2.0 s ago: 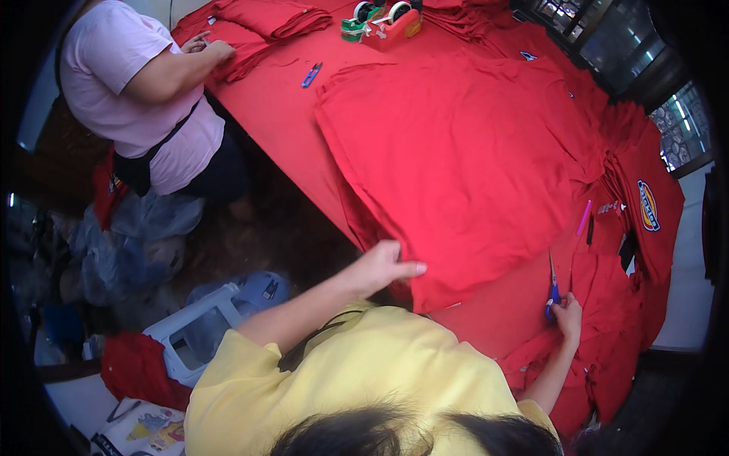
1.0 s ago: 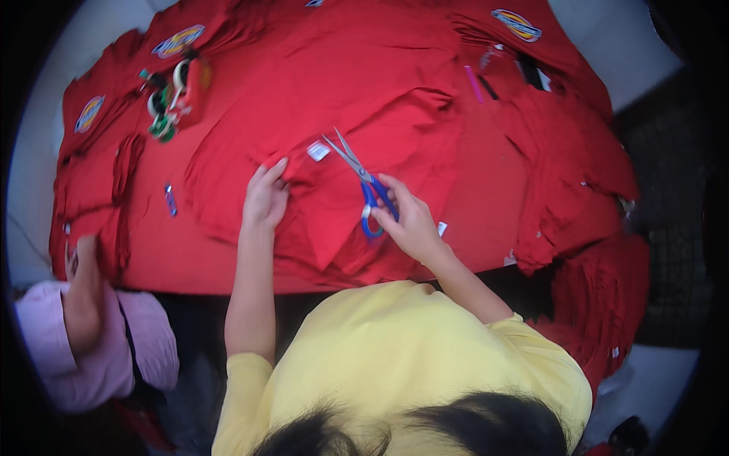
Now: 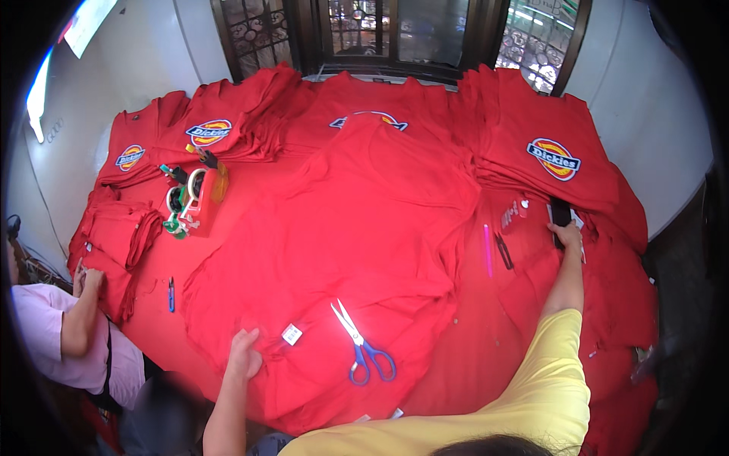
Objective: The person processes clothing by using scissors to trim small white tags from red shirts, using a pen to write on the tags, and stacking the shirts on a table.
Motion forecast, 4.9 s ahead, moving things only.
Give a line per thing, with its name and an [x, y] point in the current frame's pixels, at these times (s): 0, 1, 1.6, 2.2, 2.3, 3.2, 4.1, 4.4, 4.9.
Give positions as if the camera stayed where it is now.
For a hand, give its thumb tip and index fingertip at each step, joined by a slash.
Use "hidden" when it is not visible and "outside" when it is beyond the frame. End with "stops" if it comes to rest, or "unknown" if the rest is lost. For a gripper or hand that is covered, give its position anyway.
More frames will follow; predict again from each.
blue-handled scissors: [363, 345] [363, 345] [363, 345] [363, 345] [363, 345] [363, 345] [362, 341] [384, 377] [318, 418]
black smartphone: [560, 219] [575, 221] [601, 208] [587, 196] [586, 200] [565, 223] [555, 242] stops
red shirt with white tag: [353, 245] [355, 243] [359, 243] [360, 253] [362, 252] [354, 253] [326, 276] [301, 315] [296, 319]
left hand: [258, 331]/[260, 325] [259, 331]/[259, 327] [259, 332]/[261, 328] [256, 330]/[258, 330] [256, 330]/[259, 328] [255, 334]/[257, 330] [258, 333]/[264, 322] [263, 371]/[266, 360] [268, 389]/[267, 371]
right hand: [551, 226]/[577, 218] [563, 230]/[589, 232] [582, 216]/[611, 226] [568, 209]/[599, 211] [567, 213]/[598, 214] [559, 239]/[565, 235] [373, 358]/[379, 333] [387, 397]/[388, 370] [339, 439]/[337, 413]

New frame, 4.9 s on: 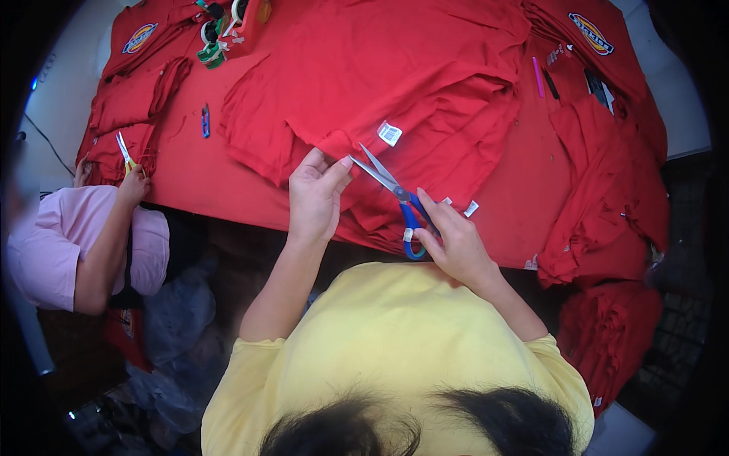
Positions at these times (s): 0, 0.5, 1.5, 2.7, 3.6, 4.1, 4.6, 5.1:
blue-handled scissors: [402, 197] [406, 191] [397, 187] [391, 191] [392, 197] [387, 193] [408, 159] [433, 186]
red shirt with white tag: [393, 63] [400, 59] [404, 52] [401, 64] [388, 69] [386, 71] [379, 93] [369, 126]
left hand: [347, 158]/[345, 138] [341, 149]/[342, 134] [349, 146]/[352, 128] [361, 170]/[353, 138] [349, 168]/[342, 140] [346, 166]/[340, 138] [396, 214]/[400, 207] [330, 186]/[365, 183]
right hand: [419, 233]/[422, 191] [419, 228]/[426, 186] [415, 218]/[408, 181] [409, 225]/[403, 187] [410, 226]/[403, 195] [407, 225]/[400, 193] [409, 199]/[416, 155] [431, 219]/[435, 183]

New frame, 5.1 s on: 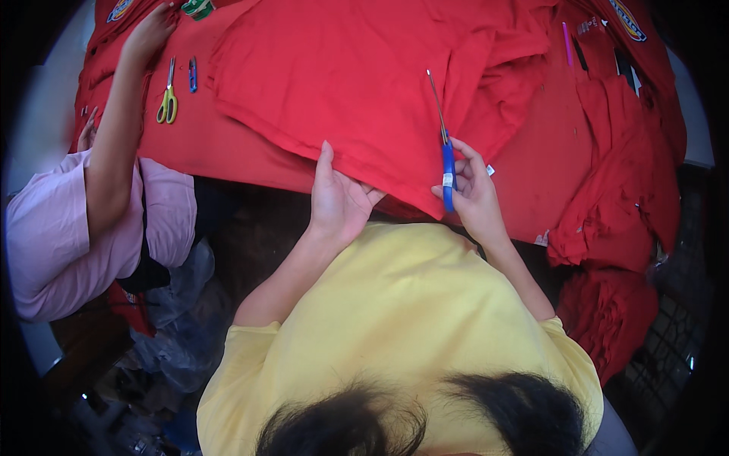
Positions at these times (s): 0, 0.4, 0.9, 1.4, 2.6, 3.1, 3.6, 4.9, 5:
blue-handled scissors: [447, 146] [473, 148] [393, 138] [410, 168] [351, 126] [348, 150] [344, 149] [341, 143] [340, 142]
red shirt with white tag: [376, 74] [372, 82] [374, 49] [392, 49] [382, 32] [379, 32] [379, 29] stops
left hand: [328, 141]/[369, 138] [352, 168]/[365, 157] [366, 169]/[371, 160] [244, 111]/[257, 101] [266, 113]/[260, 95] [283, 127]/[279, 106] [284, 128]/[281, 112] [292, 127]/[282, 99] [285, 125]/[276, 100]
right hand: [443, 183]/[449, 142] [474, 184]/[477, 142] [398, 183]/[399, 132] [430, 194]/[421, 159] [371, 159]/[362, 126] [372, 184]/[365, 141] [367, 186]/[362, 140] [369, 171]/[353, 134] [370, 172]/[354, 135]

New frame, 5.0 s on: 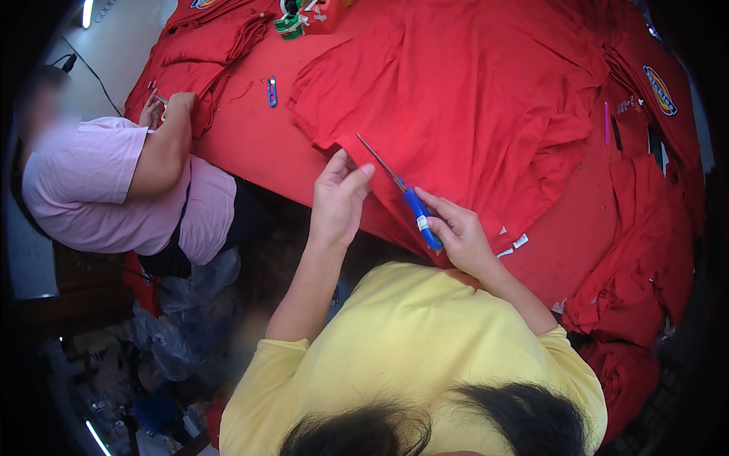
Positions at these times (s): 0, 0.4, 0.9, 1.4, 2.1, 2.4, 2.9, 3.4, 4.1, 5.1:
blue-handled scissors: [407, 192] [404, 188] [398, 186] [395, 182] [392, 187] [395, 182] [394, 188] [406, 175] [400, 189] [400, 186]
left hand: [366, 165]/[360, 141] [369, 166]/[365, 138] [362, 163]/[358, 134] [356, 155]/[353, 132] [349, 152]/[345, 126] [363, 164]/[355, 134] [354, 159]/[351, 133] [362, 163]/[356, 136] [347, 147]/[349, 130] [360, 149]/[358, 127]
right hand: [426, 222]/[419, 188] [422, 220]/[416, 183] [420, 217]/[413, 179] [415, 216]/[411, 175] [414, 221]/[411, 179] [415, 213]/[409, 175] [410, 220]/[410, 179] [424, 210]/[415, 179] [415, 222]/[419, 183] [420, 214]/[415, 181]

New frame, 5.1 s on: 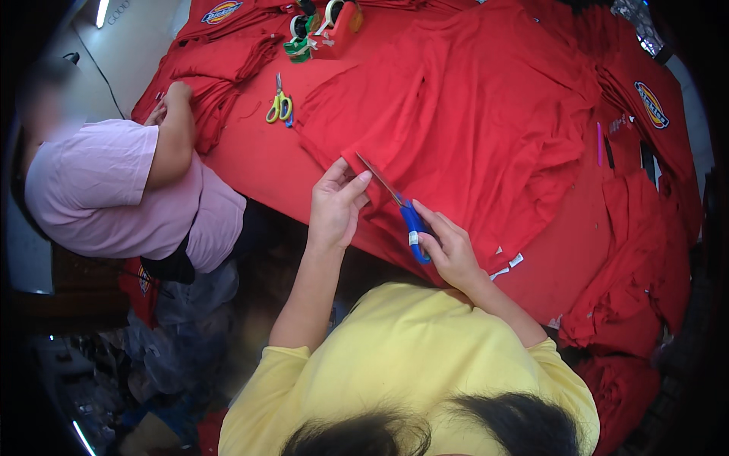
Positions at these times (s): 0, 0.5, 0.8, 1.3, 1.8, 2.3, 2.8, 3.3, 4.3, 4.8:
blue-handled scissors: [404, 206] [404, 203] [405, 200] [391, 201] [534, 213] [570, 269] stops
red shirt with white tag: [458, 111] [457, 111] [456, 110] [457, 111] [448, 153] [448, 153] [459, 124] [447, 137] [494, 106] [493, 106]
left hand: [365, 172]/[364, 151] [378, 182]/[369, 152] [379, 182]/[372, 155] [361, 175]/[341, 144] [358, 149]/[354, 136] [310, 188]/[296, 187] [285, 91]/[284, 94] [285, 86]/[281, 89] [416, 84]/[400, 61] [430, 109]/[406, 80]
right hand: [421, 235]/[416, 203] [420, 231]/[415, 198] [419, 230]/[413, 202] [414, 230]/[400, 205] [529, 240]/[540, 211] [569, 283]/[578, 274] [483, 287]/[495, 272] [438, 288]/[451, 278] [518, 167]/[540, 146] unknown

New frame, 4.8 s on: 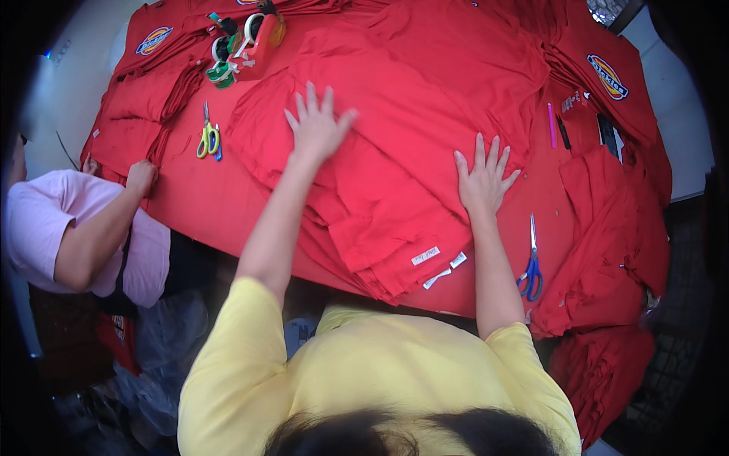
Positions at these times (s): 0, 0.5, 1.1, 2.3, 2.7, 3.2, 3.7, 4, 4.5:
blue-handled scissors: [533, 258] [533, 258] [533, 258] [533, 258] [533, 258] [532, 258] [491, 262] [433, 255] [426, 252]
red shirt with white tag: [427, 103] [415, 98] [412, 57] [481, 139] stops
red shirt with white tag: [364, 199] [364, 199] [367, 149] [381, 159] [393, 151] [387, 159] [392, 183] [387, 183] [385, 174]
pile of red shirts: [382, 251] [382, 251] [394, 202] [427, 271] stops
left hand: [357, 117]/[330, 90] [266, 160]/[245, 145] [299, 86]/[283, 75] [353, 180]/[350, 170] [309, 104]/[327, 104] [355, 169]/[359, 161] [389, 211]/[391, 197] [391, 215]/[393, 199] [386, 212]/[387, 194]

